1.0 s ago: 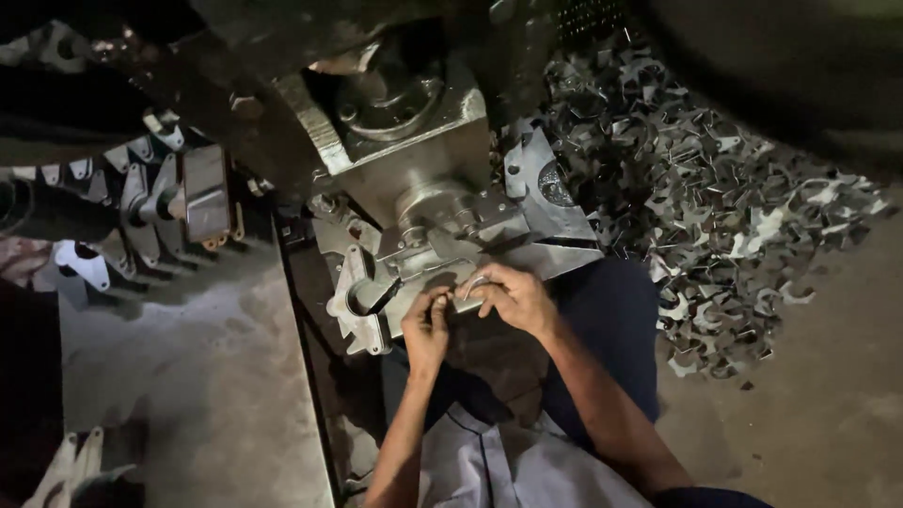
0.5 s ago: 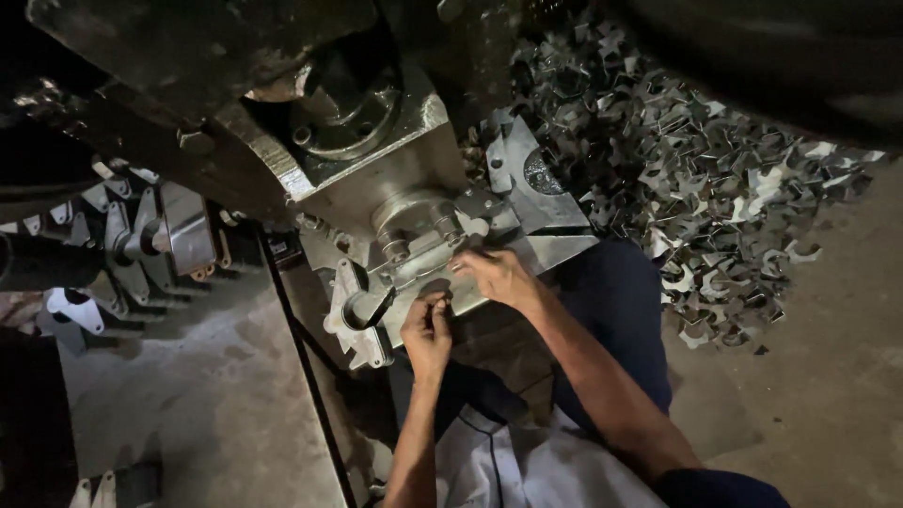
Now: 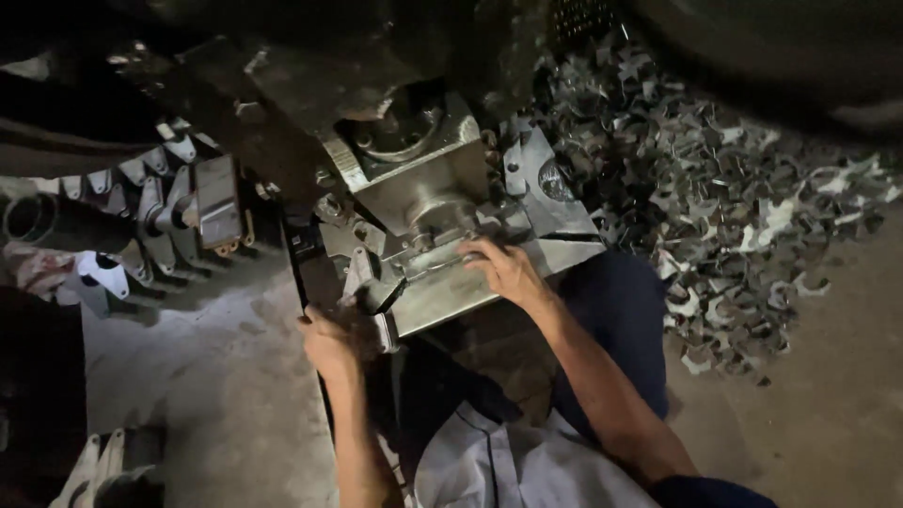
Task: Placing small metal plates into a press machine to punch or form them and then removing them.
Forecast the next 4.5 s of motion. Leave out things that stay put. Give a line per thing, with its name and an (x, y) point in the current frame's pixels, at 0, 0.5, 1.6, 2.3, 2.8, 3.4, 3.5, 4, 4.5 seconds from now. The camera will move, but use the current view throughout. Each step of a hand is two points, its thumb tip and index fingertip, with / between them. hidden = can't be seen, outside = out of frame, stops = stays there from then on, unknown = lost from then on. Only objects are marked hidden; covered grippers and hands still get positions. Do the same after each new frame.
flat notched metal plate: (470, 236) (441, 251) hidden hidden hidden hidden hidden hidden hidden
flat notched metal plate: (353, 298) (332, 334) (411, 286) (439, 273) (444, 262) (465, 248) (468, 249) (584, 165) hidden
flat notched metal plate: hidden hidden (347, 322) (347, 322) (347, 322) (347, 292) (347, 296) (352, 308) (426, 272)
left hand: (349, 303)/(315, 310) (319, 321)/(320, 331) (416, 317)/(421, 329) (419, 274)/(416, 268) (417, 304)/(417, 294) (365, 302)/(344, 298) (345, 303)/(320, 314) (347, 320)/(345, 325) (393, 264)/(402, 289)
right hand: (480, 263)/(470, 247) (470, 260)/(474, 256) (441, 289)/(442, 295) (470, 267)/(452, 264) (469, 278)/(452, 275) (470, 266)/(480, 227) (473, 260)/(480, 223) (558, 204)/(558, 196) (435, 293)/(434, 305)

